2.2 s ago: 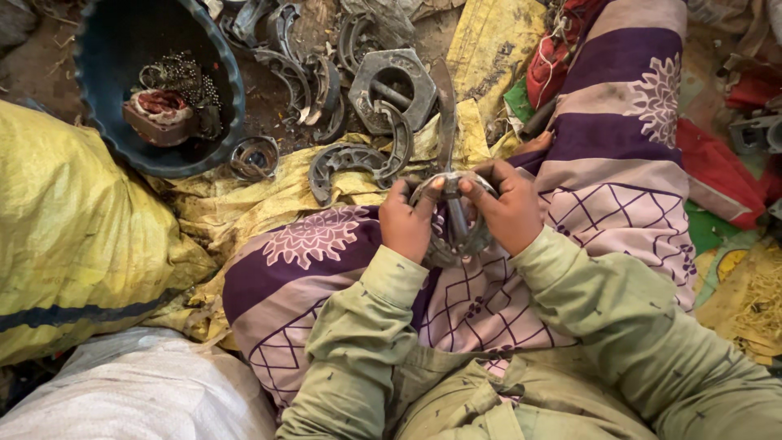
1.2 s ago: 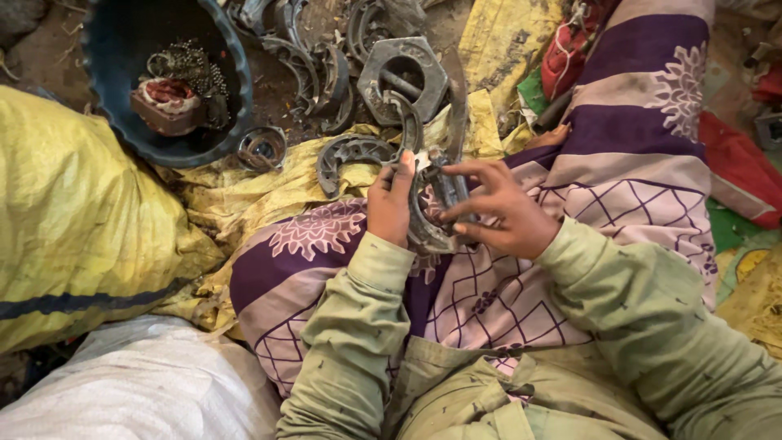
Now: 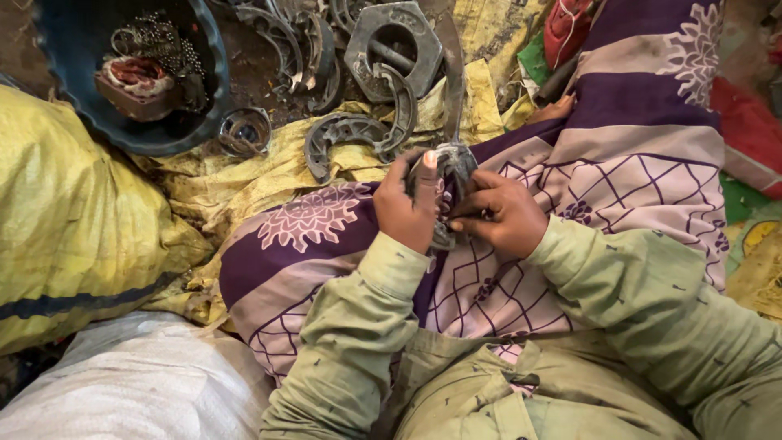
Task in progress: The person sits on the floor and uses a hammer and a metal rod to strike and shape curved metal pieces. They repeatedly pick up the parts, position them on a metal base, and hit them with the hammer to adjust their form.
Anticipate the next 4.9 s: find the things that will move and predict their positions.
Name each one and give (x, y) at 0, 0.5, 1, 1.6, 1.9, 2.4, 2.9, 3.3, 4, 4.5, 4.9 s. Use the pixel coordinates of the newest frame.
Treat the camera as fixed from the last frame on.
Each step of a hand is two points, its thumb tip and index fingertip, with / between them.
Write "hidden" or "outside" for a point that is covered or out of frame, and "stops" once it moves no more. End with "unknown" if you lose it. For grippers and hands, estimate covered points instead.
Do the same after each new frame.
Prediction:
ring-shaped pair of metal brake shoes: (445, 196) (431, 185) (453, 186) (477, 199) (479, 202) (476, 196) (472, 198) (474, 195) (468, 208) (464, 201) (464, 198)
left hand: (429, 159)/(423, 151) (388, 142)/(416, 168) (400, 144)/(432, 142) (442, 161)/(446, 149) (451, 167)/(450, 160) (441, 161)/(447, 157) (439, 164)/(444, 159) (433, 166)/(448, 160) (435, 161)/(454, 164) (455, 184)/(443, 164) (459, 189)/(447, 170)
right hand: (457, 231)/(457, 215) (457, 222)/(451, 203) (474, 197)/(472, 166) (491, 161)/(484, 141) (489, 161)/(479, 150) (484, 177)/(486, 150) (472, 184)/(485, 161) (487, 154)/(484, 154) (487, 158)/(469, 159) (482, 164)/(473, 151) (476, 170)/(476, 153)

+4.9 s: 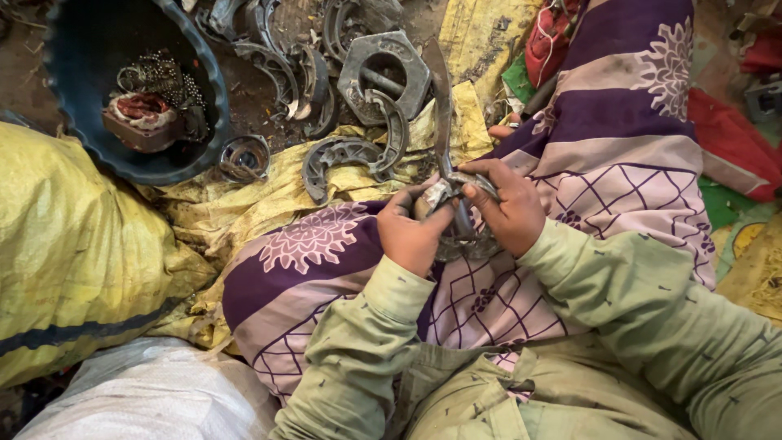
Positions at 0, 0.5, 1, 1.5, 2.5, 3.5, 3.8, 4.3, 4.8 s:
ring-shaped pair of metal brake shoes: (457, 213) (457, 213) (449, 202) (450, 205) (465, 212) (467, 220) (465, 226) (457, 232) (462, 215)
left hand: (452, 204)/(439, 186) (449, 197)/(431, 181) (442, 198)/(424, 183) (443, 193)/(425, 181) (423, 176)/(435, 177) (427, 181)/(430, 193) (418, 174)/(435, 182) (414, 170)/(451, 178) (434, 176)/(433, 168)
right hand: (467, 185)/(466, 169) (475, 172)/(457, 173) (456, 198)/(463, 172) (472, 181)/(459, 161) (483, 170)/(465, 165) (463, 205)/(467, 184) (463, 206)/(466, 191) (461, 204)/(455, 187) (479, 166)/(465, 171)

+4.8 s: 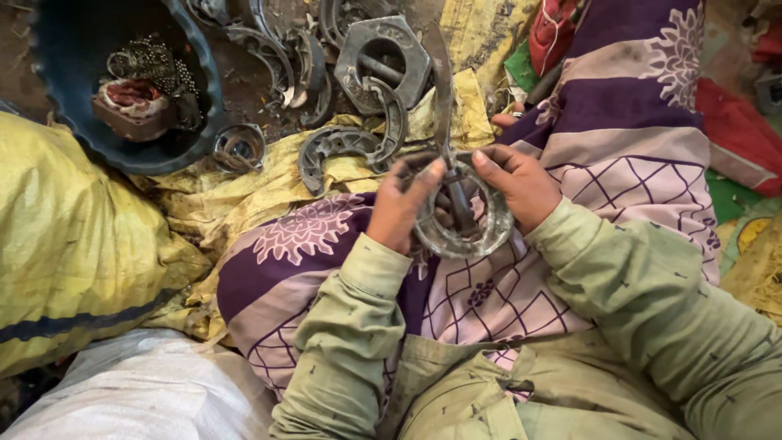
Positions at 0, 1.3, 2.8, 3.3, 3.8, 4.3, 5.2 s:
ring-shaped pair of metal brake shoes: (462, 207) (432, 172) (460, 204) (468, 216) (469, 203) (473, 203) (474, 210)
left hand: (433, 167)/(433, 158) (400, 165)/(421, 130) (457, 195)/(437, 171) (450, 194)/(443, 168) (460, 184)/(431, 161) (459, 188)/(447, 167) (467, 192)/(458, 168)
right hand: (479, 157)/(465, 161) (455, 229)/(442, 193) (489, 156)/(465, 158) (494, 154)/(466, 177) (495, 150)/(468, 157) (497, 149)/(469, 148) (481, 161)/(462, 163)

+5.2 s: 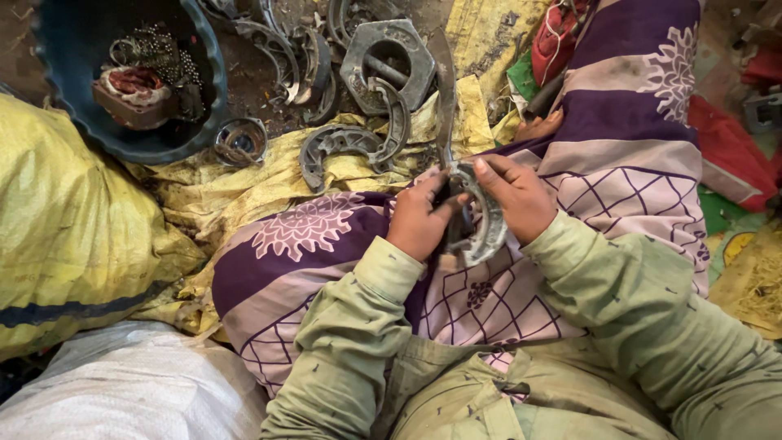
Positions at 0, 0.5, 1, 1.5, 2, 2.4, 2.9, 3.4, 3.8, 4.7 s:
ring-shaped pair of metal brake shoes: (472, 215) (465, 213) (463, 214) (459, 196) (443, 185) (440, 173) (436, 169) (440, 170) (454, 185) (464, 200)
left hand: (465, 196)/(457, 173) (453, 194)/(448, 173) (450, 189)/(449, 173) (426, 165)/(436, 168) (402, 155)/(414, 157) (398, 144)/(396, 152) (394, 141)/(394, 161) (398, 140)/(396, 159) (403, 160)/(422, 170) (448, 182)/(438, 166)
right hand: (480, 167)/(461, 168) (475, 166)/(457, 167) (483, 162)/(462, 163) (493, 152)/(475, 140) (450, 188)/(444, 195) (442, 186)/(445, 169) (445, 181)/(457, 148) (449, 180)/(466, 145) (466, 176)/(455, 167) (475, 170)/(471, 157)

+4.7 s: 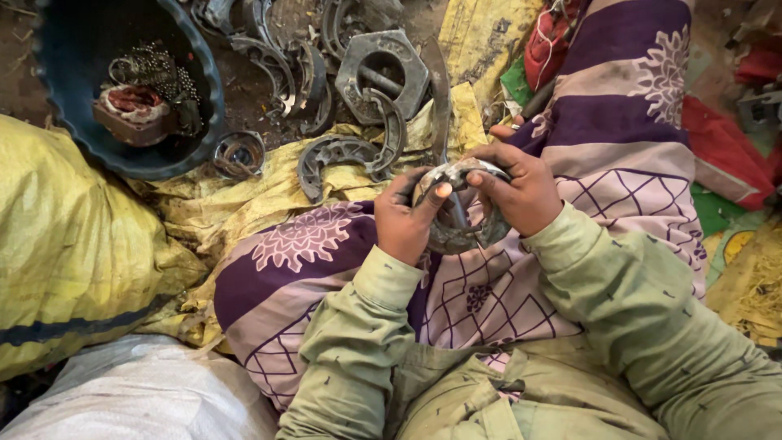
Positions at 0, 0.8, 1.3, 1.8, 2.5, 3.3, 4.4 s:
ring-shaped pair of metal brake shoes: (462, 205) (460, 219) (469, 239) (469, 225) (469, 223) (300, 45) outside
left hand: (445, 188)/(435, 172) (452, 216)/(443, 199) (477, 254)/(470, 228) (471, 221)/(455, 212) (470, 217)/(452, 211) (343, 99)/(309, 75) (298, 92)/(294, 91)
right hand: (472, 175)/(467, 163) (466, 218)/(466, 195) (467, 235)/(471, 212) (464, 211)/(469, 200) (462, 210)/(473, 197) (511, 132)/(490, 144) (463, 182)/(462, 187)

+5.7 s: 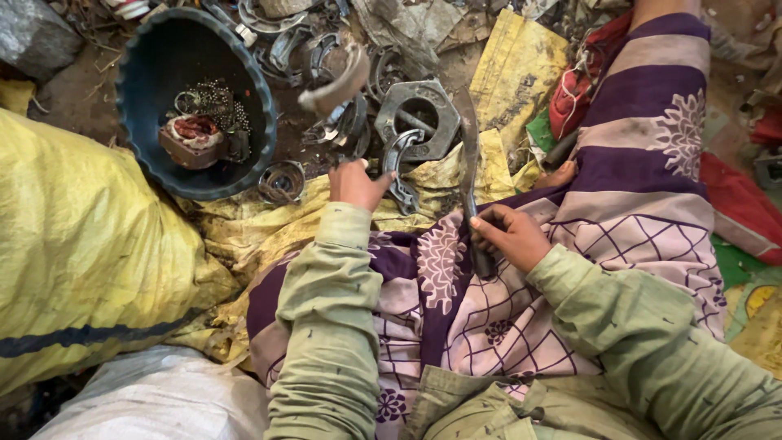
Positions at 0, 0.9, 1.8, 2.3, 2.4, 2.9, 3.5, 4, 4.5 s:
curved metal blade tool with handle: (468, 183) (468, 184) (469, 186) (469, 185) (470, 184) (468, 187) (487, 175) (561, 37) (554, 37)
ring-shaped pair of metal brake shoes: (347, 134) (358, 134) (303, 192) (291, 194) stops
single curved metal brake shoe: (392, 165) (392, 165) (392, 165) (427, 177) (425, 177) (425, 156) (417, 123) (417, 132) (425, 131)
left hand: (395, 175)/(365, 170) (379, 153)/(361, 148) (268, 159)/(270, 173) (420, 195)/(404, 178) (411, 193)/(401, 177) (407, 190)/(392, 177) (408, 159)/(402, 132) (405, 153)/(410, 128) (398, 155)/(401, 129)
right hand: (477, 223)/(476, 228) (475, 228)/(474, 232) (476, 233)/(474, 236) (476, 230)/(477, 234) (476, 229)/(475, 233) (472, 236)/(482, 220) (493, 221)/(496, 232) (539, 174)/(542, 175) (527, 173)/(529, 174)

